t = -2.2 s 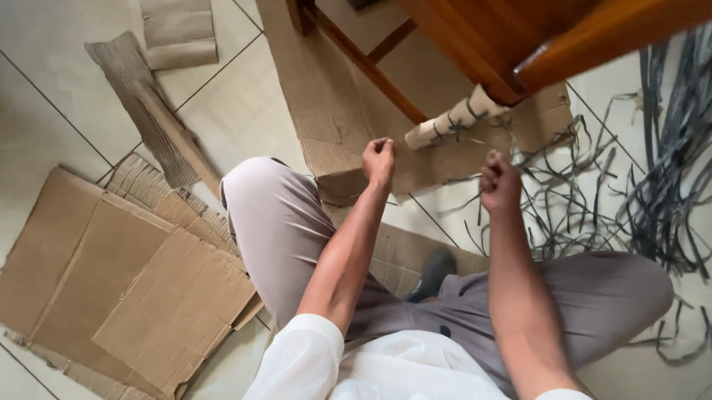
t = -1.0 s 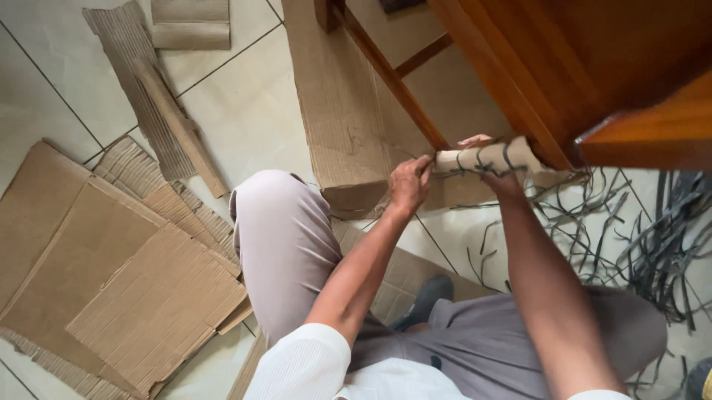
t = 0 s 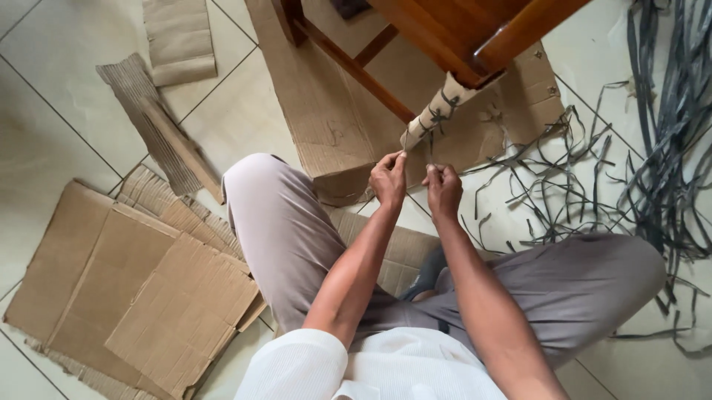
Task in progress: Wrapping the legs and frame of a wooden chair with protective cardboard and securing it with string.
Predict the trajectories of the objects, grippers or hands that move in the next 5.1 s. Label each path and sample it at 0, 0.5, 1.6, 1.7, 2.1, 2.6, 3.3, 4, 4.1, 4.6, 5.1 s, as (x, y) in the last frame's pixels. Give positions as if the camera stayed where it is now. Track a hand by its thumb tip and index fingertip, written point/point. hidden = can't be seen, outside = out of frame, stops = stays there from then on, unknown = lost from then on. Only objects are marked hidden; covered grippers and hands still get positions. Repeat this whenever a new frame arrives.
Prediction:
left hand: (403, 152)/(400, 151) (415, 162)/(417, 163) (414, 169)/(414, 164) (415, 166)/(414, 163) (404, 149)/(412, 154) (411, 152)/(414, 154) (409, 160)/(407, 157) (392, 148)/(389, 146) (391, 146)/(387, 145) (389, 142)/(387, 140) (400, 159)/(404, 154)
right hand: (429, 164)/(428, 169) (417, 175)/(417, 176) (423, 161)/(421, 156) (425, 161)/(422, 154) (422, 157)/(424, 153) (419, 153)/(423, 151) (421, 158)/(421, 154) (443, 148)/(448, 146) (443, 148)/(447, 146) (442, 158)/(440, 152) (414, 154)/(411, 145)

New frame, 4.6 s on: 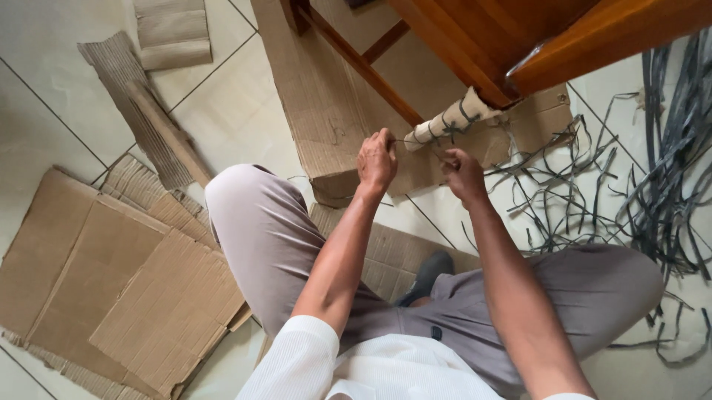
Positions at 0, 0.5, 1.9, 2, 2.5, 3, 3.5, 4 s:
left hand: (393, 144)/(391, 141) (404, 162)/(408, 157) (414, 145)/(410, 147) (412, 144)/(409, 146) (413, 148)/(408, 146) (413, 142)/(410, 141) (415, 139)/(415, 138) (418, 140)/(419, 138)
right hand: (446, 162)/(445, 155) (419, 158)/(416, 148) (421, 153)/(418, 146) (420, 154)/(416, 147) (418, 159)/(416, 150) (420, 162)/(421, 159) (417, 168)/(416, 167) (416, 169)/(417, 171)

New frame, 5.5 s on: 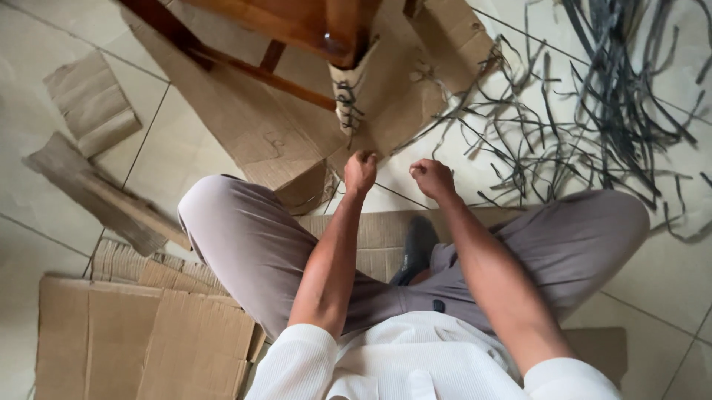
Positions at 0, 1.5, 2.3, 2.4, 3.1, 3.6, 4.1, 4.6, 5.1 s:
dark plastic string: (394, 158) (392, 156) (358, 132) (351, 127) (332, 133) (340, 139) (341, 137) (346, 154) (348, 157)
left hand: (373, 154)/(371, 151) (378, 156)/(386, 159) (332, 147)/(332, 143) (322, 138)/(321, 133) (322, 132)/(323, 119) (318, 139)/(318, 137) (328, 144)/(328, 144) (349, 149)/(350, 151) (350, 156)/(350, 158)
right hand: (411, 169)/(412, 167) (397, 165)/(394, 166) (388, 116)/(387, 116) (381, 112)/(380, 112) (339, 110)/(337, 115) (368, 117)/(371, 118) (366, 143)/(369, 145) (350, 166)/(354, 166) (353, 152)/(356, 152)

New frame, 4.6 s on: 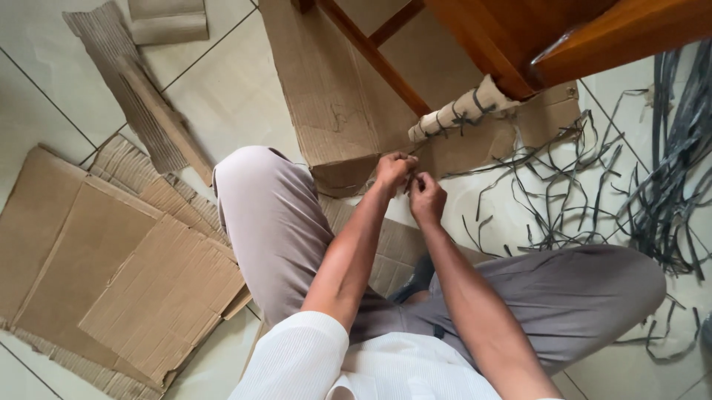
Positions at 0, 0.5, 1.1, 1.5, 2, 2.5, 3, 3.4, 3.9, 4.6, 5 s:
left hand: (415, 158)/(414, 161) (417, 167)/(414, 168) (412, 179)/(412, 173) (410, 168)/(403, 169) (410, 159)/(411, 161) (410, 165)/(414, 160) (401, 167)/(402, 161) (391, 158)/(393, 155) (386, 153)/(387, 151) (392, 168)/(401, 163) (411, 160)/(407, 159)
right hand: (415, 176)/(417, 177) (428, 166)/(429, 167) (420, 166)/(423, 165) (418, 174)/(414, 168) (416, 170)/(416, 168) (418, 167)/(420, 165) (424, 171)/(425, 167) (437, 164)/(440, 163) (446, 161)/(449, 160) (420, 170)/(419, 161) (417, 167)/(416, 160)

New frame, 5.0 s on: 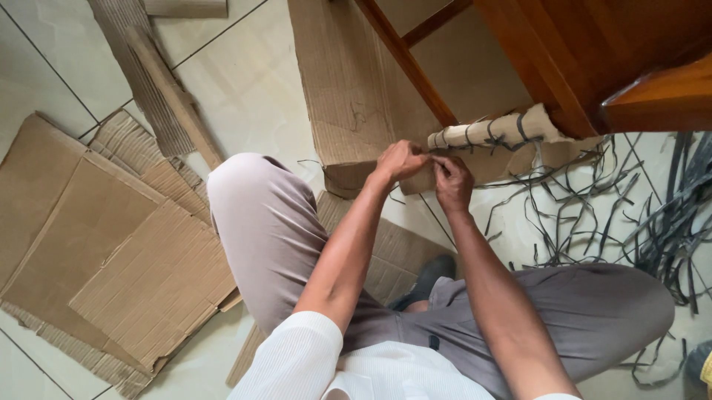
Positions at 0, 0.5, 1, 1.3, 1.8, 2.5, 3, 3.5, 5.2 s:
wooden chair: (584, 61) (584, 61) (584, 61) (584, 61) (584, 61) (584, 61) (584, 61) (584, 61) (689, 48)
dark plastic string: (431, 151) (431, 149) (432, 152) (431, 152) (429, 154) (430, 150) (431, 146) (432, 146) (546, 158)
left hand: (429, 156)/(424, 153) (429, 147)/(424, 148) (427, 150)/(428, 155) (426, 150)/(428, 156) (424, 157)/(425, 155) (420, 143)/(417, 153) (419, 136)/(417, 140) (424, 152)/(421, 149) unknown
right hand: (434, 163)/(434, 156) (434, 162)/(434, 157) (435, 159)/(436, 157) (432, 161)/(434, 158) (430, 164)/(432, 161) (438, 168)/(443, 169) (442, 165)/(442, 168) (457, 157)/(455, 160) outside

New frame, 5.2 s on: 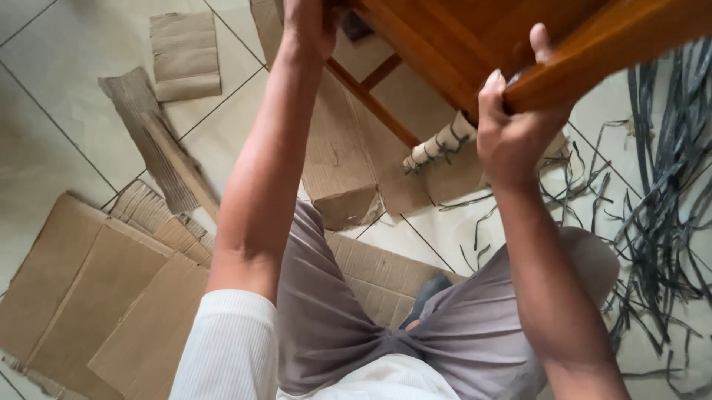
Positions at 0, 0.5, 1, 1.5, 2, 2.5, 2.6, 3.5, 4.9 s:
wooden chair: (478, 50) (499, 36) (424, 30) (391, 16) stops
dark plastic string: hidden hidden hidden (566, 144) (557, 158) (531, 154) (513, 168) (499, 192) hidden
right hand: (499, 82)/(534, 47) (569, 46)/(595, 23) (554, 60)/(567, 59) (535, 164)/(549, 151) (540, 183)/(545, 180) (528, 183)/(528, 183) (521, 193)/(520, 196) (469, 188)/(478, 168) (353, 242)/(357, 225)

